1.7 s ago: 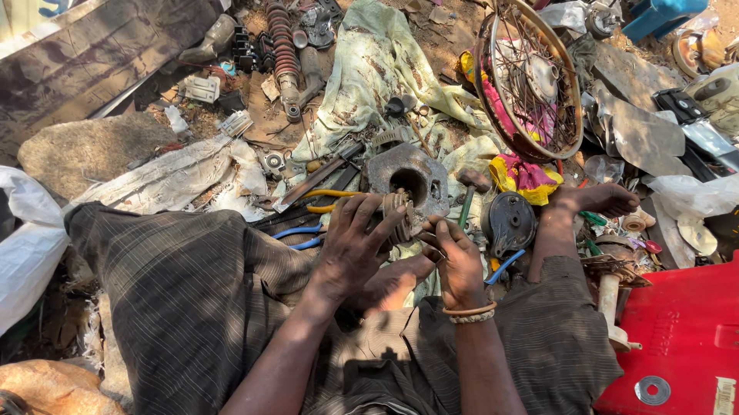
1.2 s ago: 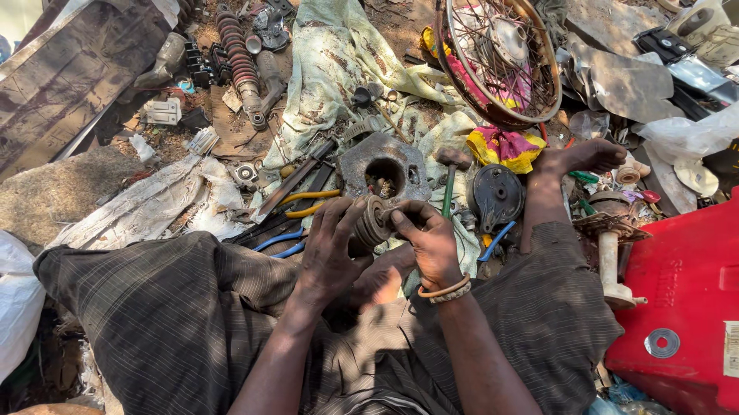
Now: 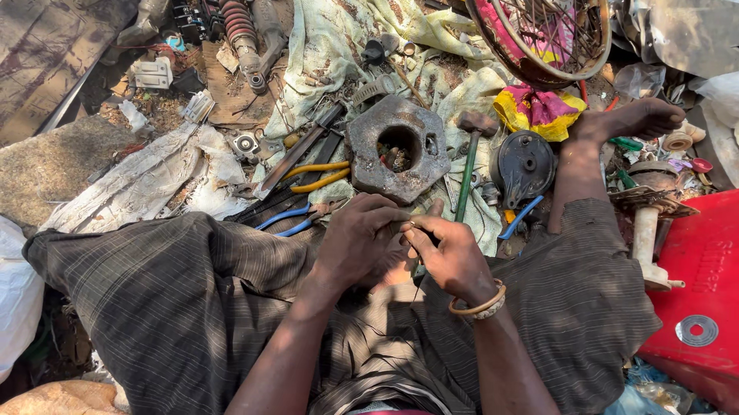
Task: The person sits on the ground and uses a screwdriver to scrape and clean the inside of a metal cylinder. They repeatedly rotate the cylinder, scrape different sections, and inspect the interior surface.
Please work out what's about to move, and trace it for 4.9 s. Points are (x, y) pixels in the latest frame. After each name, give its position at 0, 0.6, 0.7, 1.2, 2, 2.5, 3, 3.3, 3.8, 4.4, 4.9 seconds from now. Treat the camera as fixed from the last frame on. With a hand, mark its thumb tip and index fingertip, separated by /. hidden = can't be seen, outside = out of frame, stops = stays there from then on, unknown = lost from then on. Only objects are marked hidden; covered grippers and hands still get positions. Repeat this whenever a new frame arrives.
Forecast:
finned metal cylinder: (390, 234) (367, 214) (366, 214) (382, 217) (377, 238) (378, 251) (381, 210) (397, 187) (444, 190) (456, 175) (483, 181)
small shiny metal plate: hidden hidden hidden (392, 214) (419, 216) (423, 232) (389, 272) (406, 251) (418, 253) (423, 242) (435, 248)
left hand: (405, 227)/(407, 212) (374, 241)/(363, 190) (374, 240)/(361, 191) (401, 250)/(370, 188) (407, 274)/(368, 204) (404, 286)/(373, 220) (374, 245)/(451, 249) (373, 237)/(452, 235) (417, 240)/(492, 247) (421, 235)/(493, 238) (434, 233)/(513, 243)
right hand: (409, 234)/(404, 227) (432, 200)/(431, 194) (430, 202)/(430, 192) (409, 238)/(401, 221) (414, 224)/(422, 199) (446, 210)/(435, 195) (469, 235)/(404, 206) (478, 224)/(421, 198) (505, 228)/(428, 191) (523, 235)/(433, 188) (457, 222)/(431, 195)

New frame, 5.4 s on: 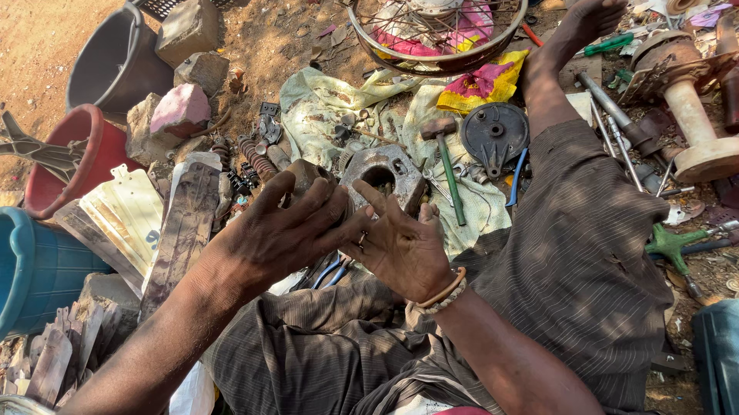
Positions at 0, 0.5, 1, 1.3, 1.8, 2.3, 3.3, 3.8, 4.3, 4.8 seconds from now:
finned metal cylinder: (306, 180) (311, 178) (315, 185) (317, 191) (325, 204) (339, 225) (325, 264) (332, 277) (325, 268) (308, 268)
small shiny metal plate: (361, 238) (363, 237) (365, 224) (365, 218) (370, 201) (376, 182) (356, 234) (347, 270) (364, 260) (348, 258)
left hand: (318, 232)/(371, 206) (317, 232)/(368, 205) (310, 222)/(356, 199) (309, 221)/(346, 200) (333, 236)/(369, 219) (332, 255)/(353, 185) (279, 270)/(307, 248) (289, 281)/(320, 255) (281, 276)/(305, 252) (271, 274)/(288, 248)
right hand: (415, 196)/(358, 190) (426, 181)/(356, 181) (408, 197)/(364, 202) (368, 239)/(356, 199) (367, 243)/(367, 185) (381, 221)/(402, 156) (378, 237)/(373, 220) (349, 256)/(355, 249) (367, 240)/(353, 243) (356, 254)/(358, 234)

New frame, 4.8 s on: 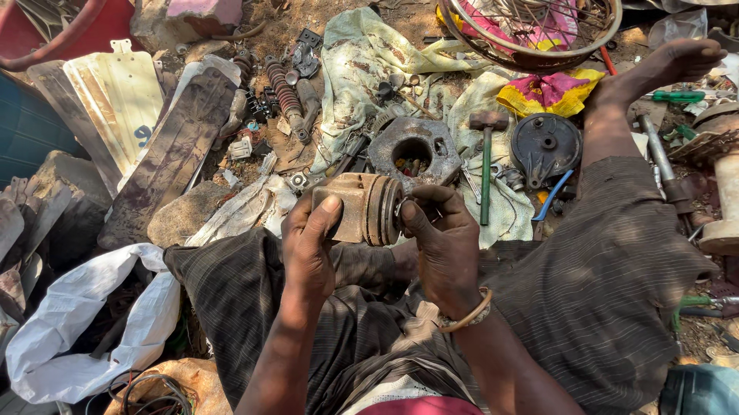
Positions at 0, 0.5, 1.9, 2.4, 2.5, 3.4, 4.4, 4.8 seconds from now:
finned metal cylinder: (360, 209) (386, 192) (421, 186) (415, 184) (409, 180) (349, 178) (404, 164) (403, 154)
small shiny metal plate: (402, 212) (422, 222) hidden hidden hidden (395, 219) hidden hidden
left hand: (328, 201)/(343, 183) (397, 199)/(356, 150) (435, 220)/(422, 114) (431, 215)/(405, 90) (422, 214)/(388, 96) (322, 173)/(343, 179) (386, 179)/(381, 175) (396, 164)/(388, 143)
right hand: (413, 210)/(417, 192) (475, 179)/(425, 179) (529, 192)/(437, 157) (521, 188)/(433, 154) (501, 188)/(428, 165) (399, 214)/(401, 209) (403, 195)/(420, 141) (398, 181)/(426, 132)

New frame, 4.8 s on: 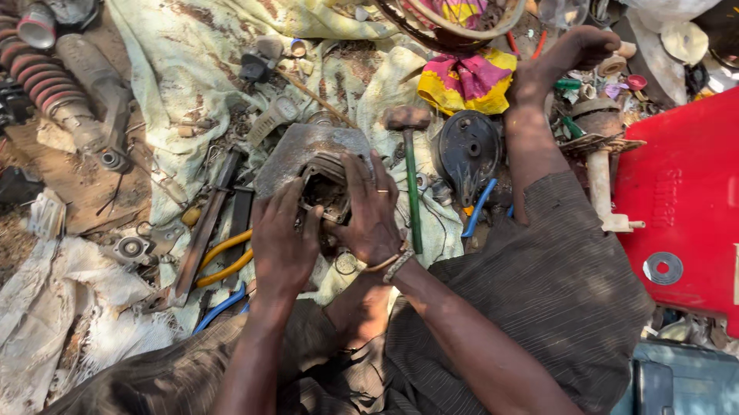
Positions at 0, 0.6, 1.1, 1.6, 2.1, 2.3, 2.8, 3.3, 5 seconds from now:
green-handled screwdriver: (566, 85) (566, 85) (566, 85) (566, 85) (566, 85) (566, 85) (566, 85) (566, 85) (690, 81)
left hand: (322, 210)/(300, 178) (24, 236)/(7, 227) (300, 265)/(282, 233) (366, 246)/(377, 239) (407, 250)/(404, 240) (389, 249)/(387, 242) (424, 270)/(413, 242) (434, 276)/(435, 257) unknown
right hand: (321, 224)/(353, 157) (429, 281)/(427, 243) (470, 312)/(462, 267) (512, 353)/(480, 338) (538, 291)/(551, 269) (527, 280)/(547, 263) (456, 312)/(458, 308) (446, 289)/(445, 285) (683, 99)/(694, 89)

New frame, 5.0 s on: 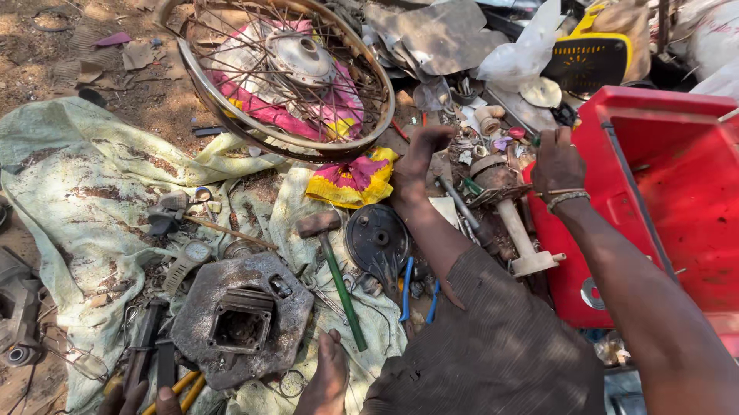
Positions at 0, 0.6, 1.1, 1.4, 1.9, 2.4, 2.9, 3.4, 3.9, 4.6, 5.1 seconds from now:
finned metal cylinder: (241, 322) (278, 312) (286, 316) (278, 319) (253, 338) (243, 347) (237, 348) (262, 314) (239, 344) (227, 354) (229, 353)
green-handled screwdriver: (536, 141) (351, 388) (266, 409) (286, 404) (311, 375) (314, 368) (312, 364) (317, 355) (308, 368) (313, 356) (309, 355)
right hand: (538, 155)/(542, 146) (382, 370)/(386, 343) (332, 382)/(311, 370) (339, 391)/(329, 373) (334, 387)/(324, 362) (330, 386)/(322, 365) (333, 382)/(323, 364) (334, 360)/(320, 339) (320, 375)/(313, 358) (322, 366)/(317, 353) (312, 365)/(308, 355)

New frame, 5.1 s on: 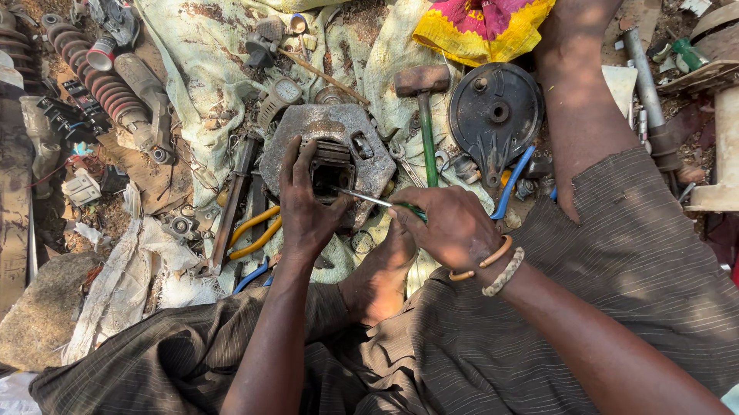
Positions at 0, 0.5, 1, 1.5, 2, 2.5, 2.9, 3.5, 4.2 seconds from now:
finned metal cylinder: (330, 172) (333, 169) (330, 169) (330, 168) (330, 163) (322, 140) (336, 165) (330, 152) (316, 154)
green-handled screwdriver: (388, 204) (378, 198) (376, 196) (380, 199) (362, 187) (399, 160) (411, 177) (406, 194) (395, 193)
left hand: (355, 198)/(311, 142) (354, 200)/(311, 143) (352, 194)/(309, 139) (355, 190)/(315, 136) (344, 182)/(306, 128) (352, 179)/(308, 115) (364, 201)/(323, 142) (354, 156)/(303, 114) (318, 138)/(293, 121)
right hand: (394, 214)/(394, 202) (402, 227)/(382, 195) (390, 202)/(384, 194) (396, 210)/(393, 208) (389, 216)/(373, 187) (408, 177)/(399, 147) (417, 198)/(407, 168) (413, 213)/(403, 180) (400, 210)/(398, 187)

